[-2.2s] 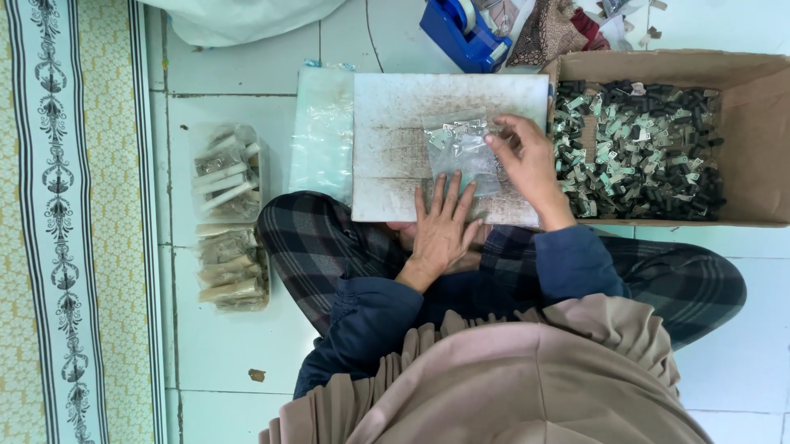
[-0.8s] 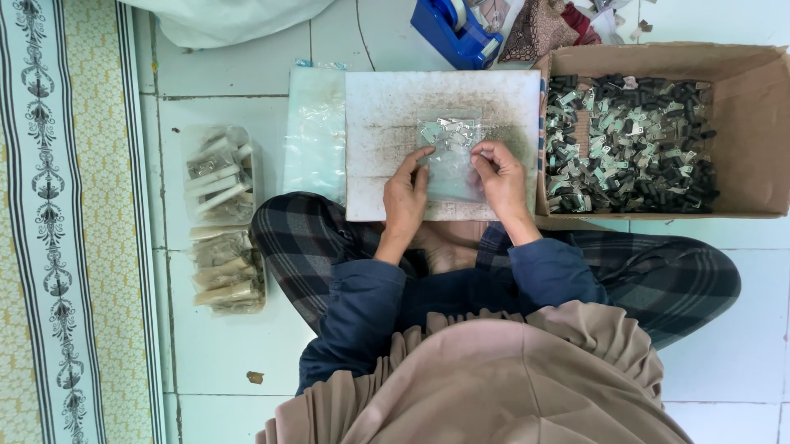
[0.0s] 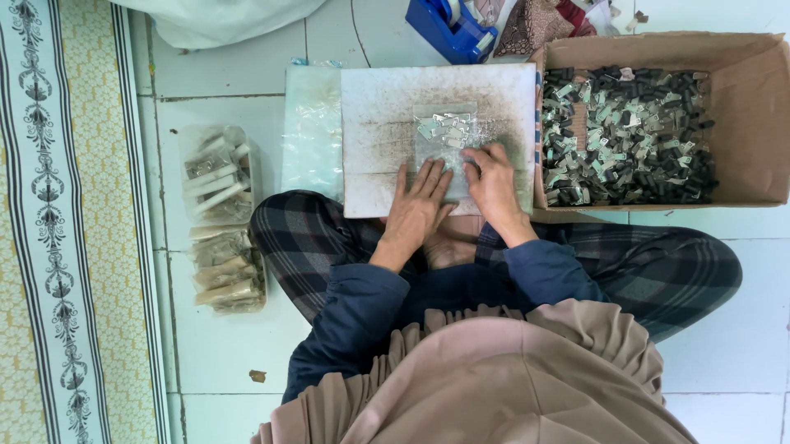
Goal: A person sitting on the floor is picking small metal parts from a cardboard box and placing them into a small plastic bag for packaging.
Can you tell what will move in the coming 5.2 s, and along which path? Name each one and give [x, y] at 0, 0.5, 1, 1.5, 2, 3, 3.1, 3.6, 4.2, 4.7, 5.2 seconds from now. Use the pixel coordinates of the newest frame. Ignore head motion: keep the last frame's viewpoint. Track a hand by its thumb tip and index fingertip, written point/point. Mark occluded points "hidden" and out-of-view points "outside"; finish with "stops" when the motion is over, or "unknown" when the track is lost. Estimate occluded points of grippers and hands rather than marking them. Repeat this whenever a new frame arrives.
left hand: [456, 205]/[450, 169] [439, 192]/[448, 167] [431, 171]/[436, 164] [425, 160]/[434, 154] [438, 176]/[444, 162] [425, 179]/[432, 175] [425, 180]/[432, 174] [429, 171]/[431, 165] [429, 177]/[428, 167] [420, 166]/[435, 157] [423, 170]/[435, 163]
right hand: [464, 166]/[461, 152] [453, 202]/[459, 170] [466, 172]/[469, 171] [469, 165]/[468, 160] [462, 174]/[467, 161] [470, 170]/[466, 168] [468, 173]/[466, 167] [464, 165]/[467, 163] [464, 169]/[465, 161] [466, 152]/[470, 152] [472, 120]/[476, 114]

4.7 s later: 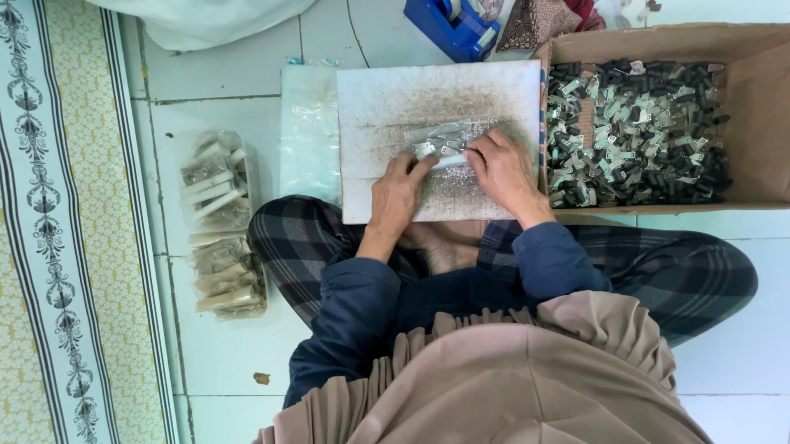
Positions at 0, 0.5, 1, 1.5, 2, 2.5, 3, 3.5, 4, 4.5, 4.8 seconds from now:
small clear plastic bag of metal parts: [442, 146] [441, 141] [439, 141] [440, 141] [442, 141] [441, 140] [434, 146] [430, 152] [415, 158] [301, 230] [241, 245]
piece of clear tape: hidden hidden hidden [494, 40] [498, 44] [510, 27] [449, 163] hidden hidden hidden hidden
left hand: [421, 168]/[436, 159] [425, 173]/[436, 165] [423, 180]/[436, 159] [424, 179]/[435, 160] [427, 178]/[436, 160] [425, 174]/[436, 156] [426, 172]/[435, 168] [421, 173]/[430, 169] [412, 195]/[421, 177] [331, 208]/[329, 204] [270, 227]/[263, 219]
right hand: [469, 152]/[473, 152] [475, 119]/[479, 112] [472, 31]/[479, 30] [494, 38]/[497, 47] [495, 54]/[506, 58] [509, 38]/[509, 37] [451, 161]/[451, 153] [452, 152]/[471, 124] [441, 155]/[449, 147] [343, 239]/[335, 227] [285, 229]/[274, 222]

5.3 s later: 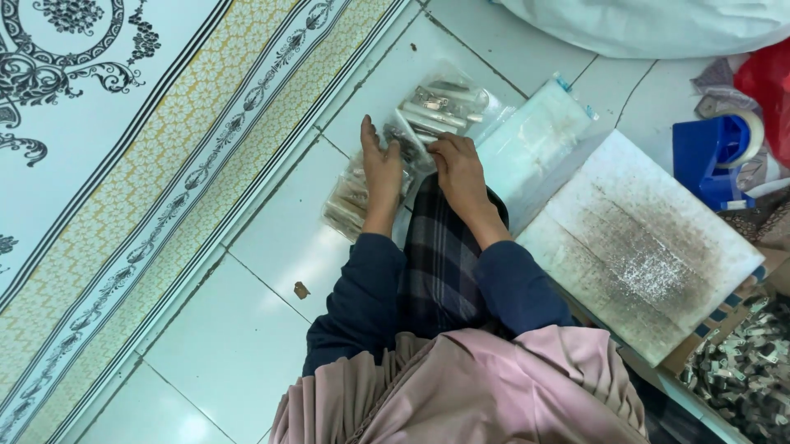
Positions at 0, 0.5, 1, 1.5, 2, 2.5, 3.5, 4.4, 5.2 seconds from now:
brown patterned cloth rag: [768, 234] [768, 234] [768, 234] [768, 234] [739, 151] [765, 165] [708, 270] hidden [737, 154]
left hand: [394, 142]/[361, 118] [404, 151]/[376, 121] [637, 248]/[665, 234] [723, 276]/[759, 283] [708, 168]/[737, 170] [771, 179]/[777, 168] [778, 255]/[748, 256] unknown
right hand: [437, 152]/[429, 147] [464, 166]/[457, 161] [650, 259]/[656, 251] [714, 320]/[722, 316] [709, 297]/[717, 290] [725, 295]/[735, 287] outside/[775, 284] [731, 319]/[740, 310] [674, 308]/[686, 298]

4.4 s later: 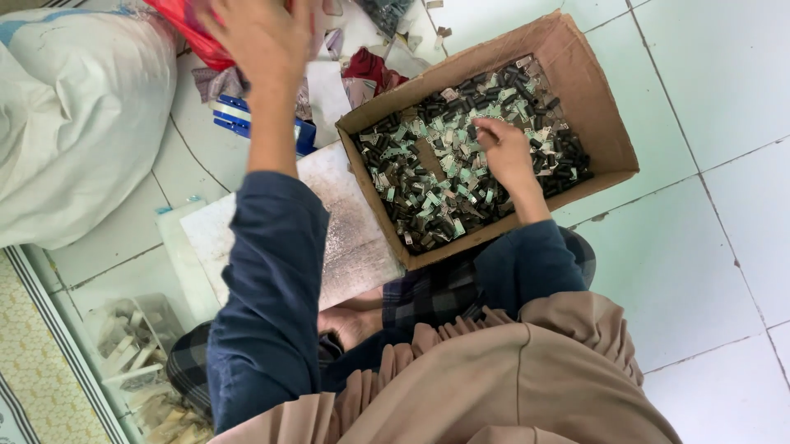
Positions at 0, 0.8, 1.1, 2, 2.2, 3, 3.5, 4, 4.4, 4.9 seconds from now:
handful of small metal parts: hidden hidden hidden [458, 140] [451, 144] [438, 191] [432, 190] [435, 197] [434, 202] [416, 196]
right hand: [483, 132]/[475, 120] [483, 150]/[482, 130] [482, 134]/[495, 105] [463, 141]/[462, 131] [458, 153]/[454, 142] [447, 205]/[424, 187] [444, 205]/[427, 191] [425, 216]/[419, 198] [423, 212]/[419, 204] [408, 232]/[400, 214]

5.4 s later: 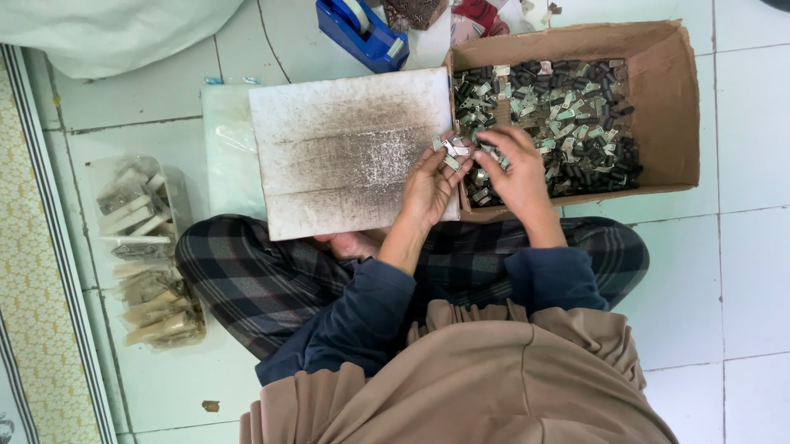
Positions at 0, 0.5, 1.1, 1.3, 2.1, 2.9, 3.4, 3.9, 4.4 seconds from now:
handful of small metal parts: [453, 150] [335, 163] [336, 150] stops
handful of small metal parts: hidden hidden hidden hidden hidden hidden [491, 131] [512, 133] [512, 128]
left hand: [442, 148]/[450, 133] [334, 147]/[323, 129] [504, 146]/[510, 127] [487, 155]/[494, 127] [490, 144]/[497, 124] [476, 131]/[482, 106] [484, 125]/[489, 107] [503, 114]/[512, 112] [506, 118]/[511, 106]
right hand: [480, 151]/[478, 137] [365, 155]/[355, 137] [526, 126]/[520, 109] [516, 144]/[510, 117] [506, 138]/[499, 129] [489, 147]/[498, 130] [497, 142]/[499, 129] [533, 124]/[533, 108] [543, 126]/[538, 105]

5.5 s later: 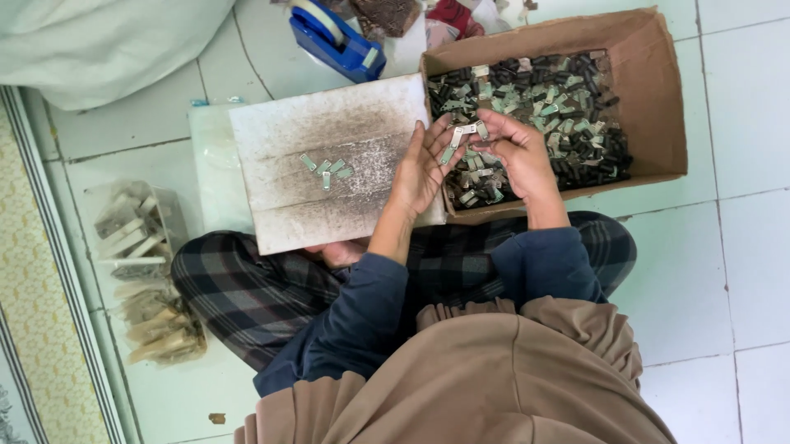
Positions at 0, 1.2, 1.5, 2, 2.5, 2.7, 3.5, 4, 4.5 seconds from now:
handful of small metal parts: [462, 137] [332, 187] stops
handful of small metal parts: hidden hidden hidden hidden [490, 154] [496, 155] [499, 149] [502, 151] [506, 152]
left hand: [415, 123]/[445, 117] [447, 133]/[467, 123] [498, 150]/[493, 145] [481, 167]/[475, 144] [477, 159]/[484, 146] [490, 152]/[496, 139] [490, 142]/[495, 132] [488, 139]/[496, 136] [495, 139]/[498, 138]
right hand: [492, 146]/[482, 112] [509, 146]/[491, 125] [506, 161]/[498, 149] [487, 167]/[491, 154] [496, 164]/[488, 156] [507, 154]/[501, 143] [508, 146]/[506, 132] [514, 148]/[509, 137] [518, 145]/[512, 135]

